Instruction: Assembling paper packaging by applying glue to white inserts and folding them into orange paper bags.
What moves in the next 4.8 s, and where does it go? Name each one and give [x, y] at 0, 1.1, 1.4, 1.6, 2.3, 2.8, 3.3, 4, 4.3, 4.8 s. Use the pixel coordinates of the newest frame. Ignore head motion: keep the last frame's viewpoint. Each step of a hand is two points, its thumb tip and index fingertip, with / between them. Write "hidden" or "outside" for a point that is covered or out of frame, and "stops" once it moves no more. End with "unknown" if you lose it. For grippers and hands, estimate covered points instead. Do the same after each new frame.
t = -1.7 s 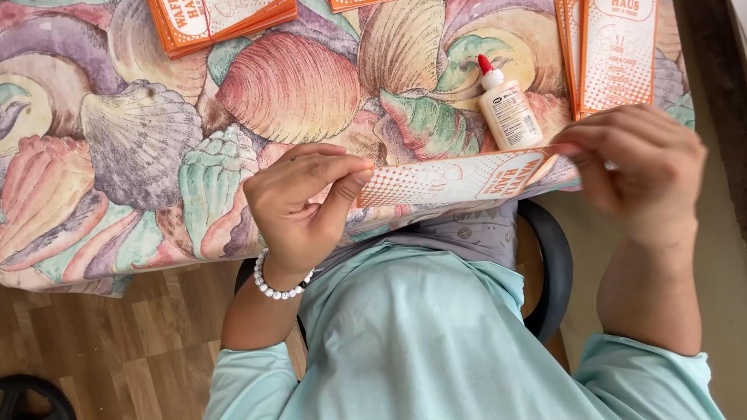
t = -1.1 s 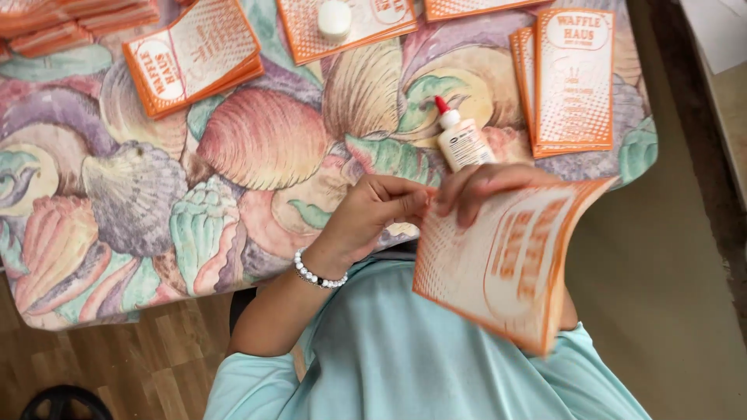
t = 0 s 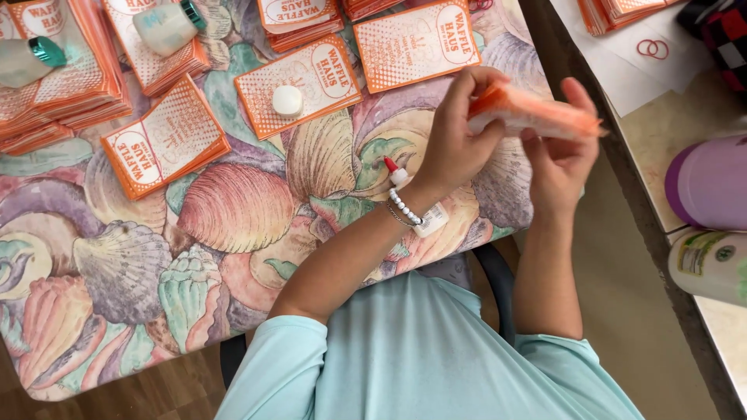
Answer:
stack of orange paper bags: [535, 114] [528, 113] [473, 81] [490, 92] [531, 130] [529, 132] [528, 134] [522, 135] [515, 74] [453, 84]
thin stack of orange paper bags: [417, 44] [417, 44] [417, 44] [417, 44] [437, 48] [437, 52] [437, 59] [479, 64] [439, 45] hidden
left hand: [509, 119]/[505, 86] [488, 126]/[485, 117] [423, 17]/outside [390, 37]/[414, 3] [415, 46]/[432, 6] [416, 53]/[429, 9] [419, 57]/[438, 20] [470, 56]/[453, 43] [450, 69]/[435, 58] [385, 60]/[436, 39]
right hand: [526, 129]/[565, 82] [492, 129]/[513, 101] [468, 106]/[475, 78] [480, 116]/[494, 96] [523, 152]/[540, 124] [524, 152]/[541, 124] [523, 154]/[542, 126] [511, 162]/[530, 132] [498, 107]/[523, 87] [461, 109]/[470, 58]

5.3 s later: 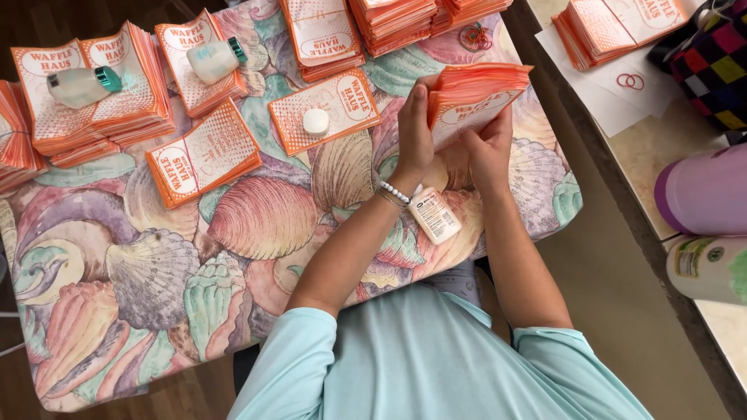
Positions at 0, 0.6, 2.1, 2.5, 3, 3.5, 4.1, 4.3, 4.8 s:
stack of orange paper bags: [473, 103] [467, 99] [443, 119] [449, 121] [448, 113] [445, 87] [437, 78] stops
left hand: [417, 85]/[454, 84] [423, 92]/[452, 89] [395, 101]/[413, 108] [426, 129]/[414, 101] [406, 115]/[399, 113] [395, 75]/[362, 54] [324, 147]/[305, 67] [325, 146]/[306, 66] [314, 149]/[299, 69]
right hand: [466, 136]/[486, 88] [467, 131]/[471, 99] [434, 136]/[451, 76] [431, 119]/[438, 112] [480, 113]/[500, 64] [475, 86]/[473, 67] [472, 60]/[494, 30] [429, 116]/[444, 84] [308, 141]/[320, 115]

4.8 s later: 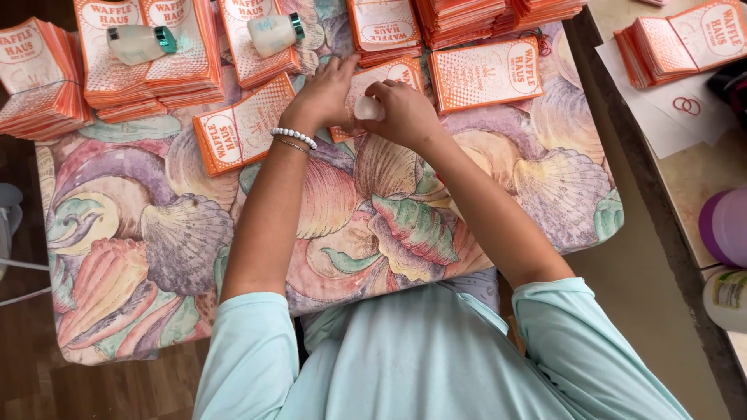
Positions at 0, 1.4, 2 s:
small white-lidded jar: [368, 110] [474, 102] [474, 102]
small bunch of orange paper bags: [376, 89] [346, 257] [340, 267]
left hand: [359, 135]/[356, 53] [323, 239]/[315, 239] [319, 255]/[314, 252]
right hand: [356, 126]/[371, 101] [423, 213]/[427, 189] [422, 220]/[428, 224]

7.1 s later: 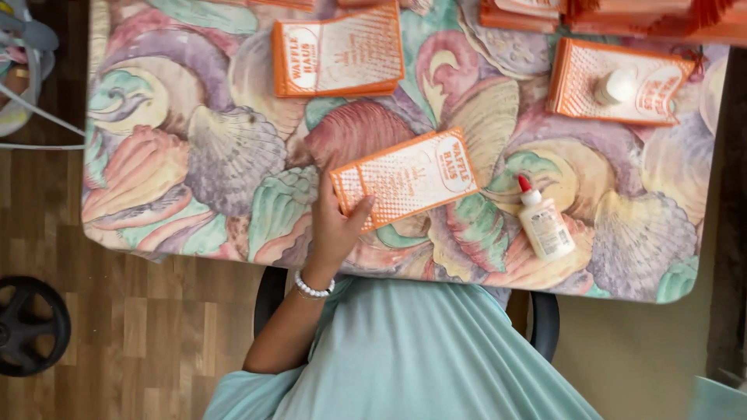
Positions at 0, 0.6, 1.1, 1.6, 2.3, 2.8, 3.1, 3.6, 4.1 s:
orange Waffle Haus paper bag: hidden outside outside [517, 62] [417, 187] stops
orange Waffle Haus paper bag: hidden hidden hidden hidden hidden outside outside outside [503, 44]
left hand: [370, 199]/[334, 157] [373, 205]/[345, 164] [373, 201]/[345, 162] [368, 193]/[363, 191] [376, 187]/[360, 175] [376, 189]/[363, 180] stops
right hand: [575, 33]/outside [503, 5]/[511, 13] [550, 14]/[544, 21] [597, 49]/[600, 59] [497, 74]/[508, 58] [512, 4]/[506, 14] [509, 7]/outside outside/[536, 3] [566, 65]/[561, 69]

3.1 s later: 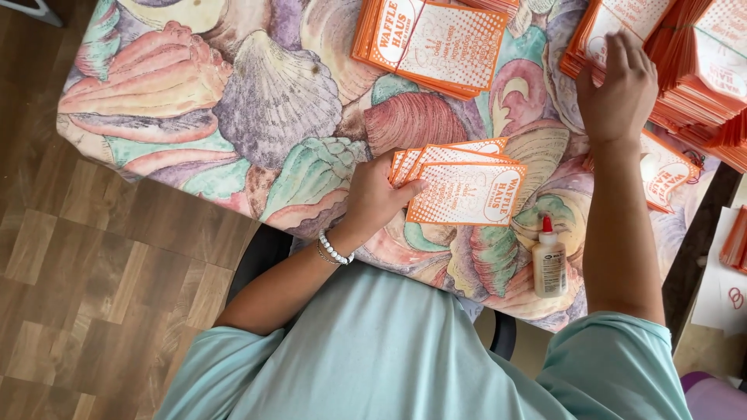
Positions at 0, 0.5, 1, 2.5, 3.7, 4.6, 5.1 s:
small bunch of orange paper bags: [455, 169] [451, 168] [454, 172] [470, 229] [476, 238] [466, 250] [475, 251]
orange Waffle Haus paper bag: [619, 29] [626, 30] [608, 90] hidden hidden hidden hidden
left hand: [424, 182]/[412, 168] [424, 182]/[412, 167] [424, 181]/[414, 168] [427, 209]/[434, 208] [449, 233]/[457, 217] [422, 230]/[431, 237] [444, 253]/[448, 218]
right hand: [592, 55]/[608, 39] [627, 56]/[619, 62] [657, 131]/[650, 133] [481, 237]/[504, 230] [481, 238]/[496, 233] [493, 238]/[498, 244] [505, 264]/[548, 232]

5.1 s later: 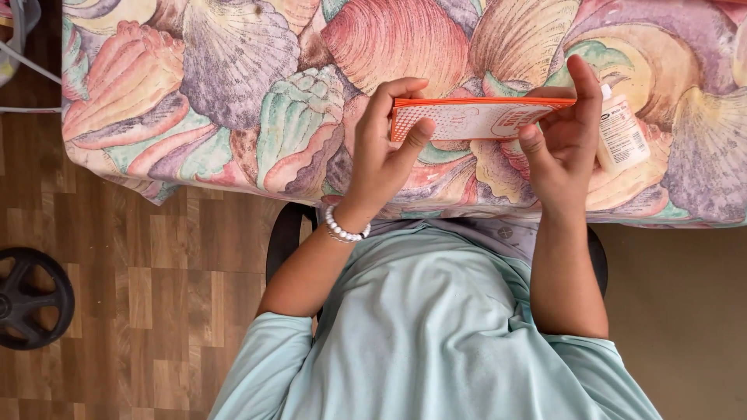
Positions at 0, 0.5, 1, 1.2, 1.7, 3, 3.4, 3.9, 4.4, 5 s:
small bunch of orange paper bags: [479, 118] [491, 146] [474, 139] [474, 78] [432, 86] [360, 66] [287, 70] [291, 69] [289, 64] [271, 87]
orange Waffle Haus paper bag: hidden hidden hidden hidden hidden [522, 72] [521, 81] [537, 90] stops
orange Waffle Haus paper bag: hidden hidden hidden hidden [510, 95] [602, 89] stops
orange Waffle Haus paper bag: hidden hidden hidden hidden hidden [429, 92] [427, 76] [430, 84] [438, 82] [438, 82]
left hand: [427, 121]/[426, 86] [425, 114]/[429, 120] [436, 139]/[404, 152] [435, 113]/[426, 138] [412, 119]/[418, 122] [406, 133]/[388, 118] [322, 118]/[309, 104] [346, 124]/[320, 100] [313, 103]/[305, 95] [294, 114]/[276, 72]
right hand: [528, 126]/[576, 62] [536, 125]/[590, 70] [511, 95]/[531, 29] [522, 96]/[579, 41] [524, 102]/[547, 76] [459, 116]/[505, 57] [445, 112]/[482, 53] [408, 149]/[424, 100] [374, 174]/[375, 114] [381, 153]/[384, 109]

